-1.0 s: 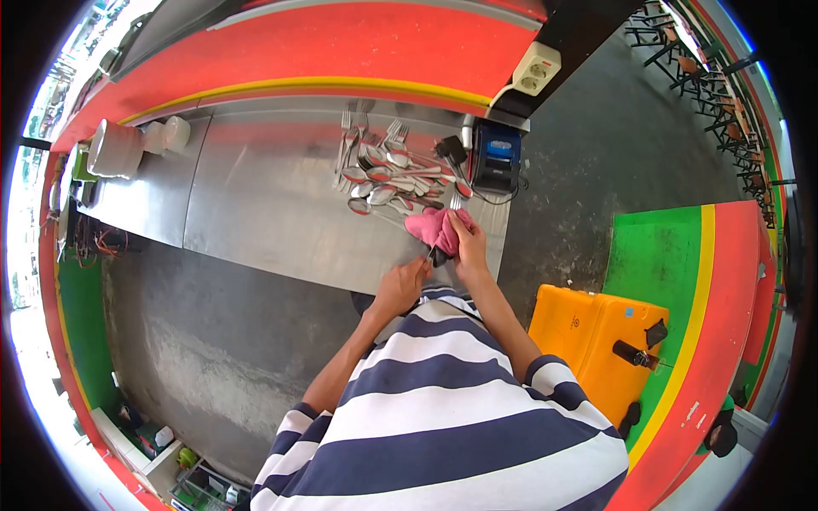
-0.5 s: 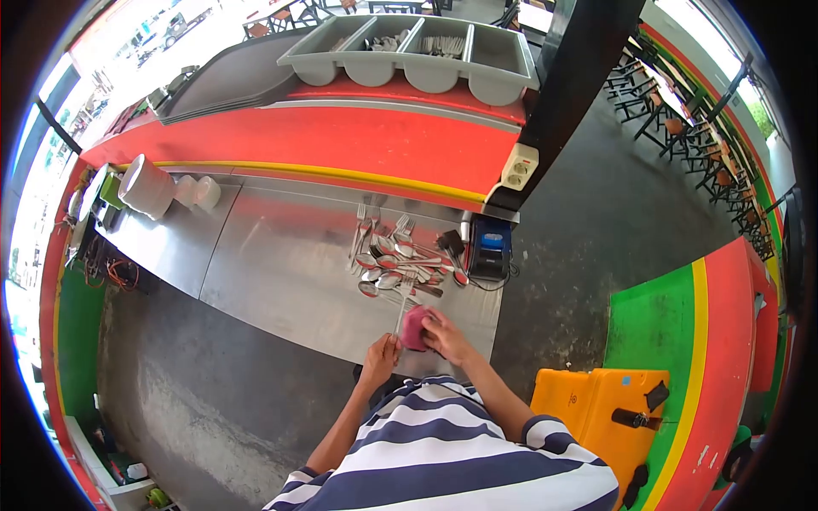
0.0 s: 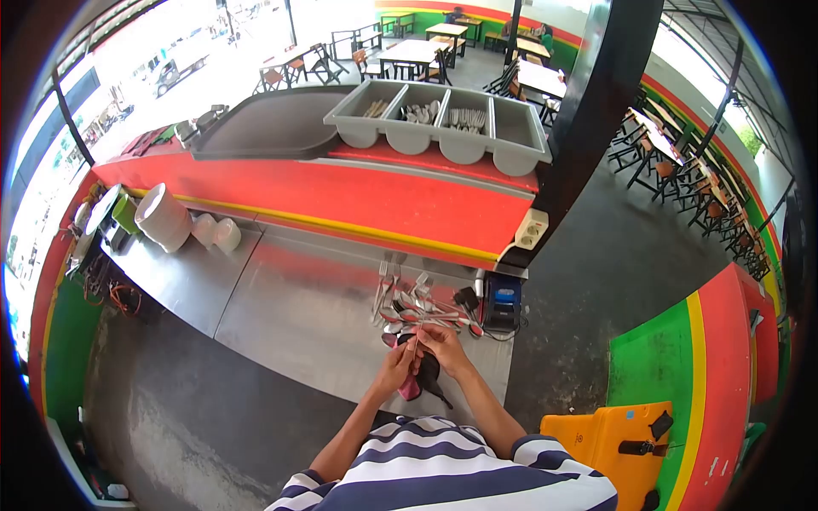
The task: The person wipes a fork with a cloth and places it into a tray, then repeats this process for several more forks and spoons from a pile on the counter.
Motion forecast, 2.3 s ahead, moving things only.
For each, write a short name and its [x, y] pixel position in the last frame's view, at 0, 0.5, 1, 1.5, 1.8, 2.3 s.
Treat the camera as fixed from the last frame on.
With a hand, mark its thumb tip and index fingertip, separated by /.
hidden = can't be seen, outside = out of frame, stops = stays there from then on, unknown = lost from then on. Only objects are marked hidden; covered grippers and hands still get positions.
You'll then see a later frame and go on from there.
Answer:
metal fork: [414, 337] [414, 224] [449, 107] [456, 109] [455, 119] hidden
left hand: [414, 343]/[419, 356] [408, 263]/[407, 267] [449, 120]/[443, 124] [453, 118]/[449, 118] [450, 114]/[449, 113] [382, 281]/[384, 278]
right hand: [421, 333]/[413, 332] [409, 241]/[408, 245] [449, 108]/[453, 111] [457, 112]/[464, 117] [456, 106]/[463, 109] [400, 299]/[408, 294]

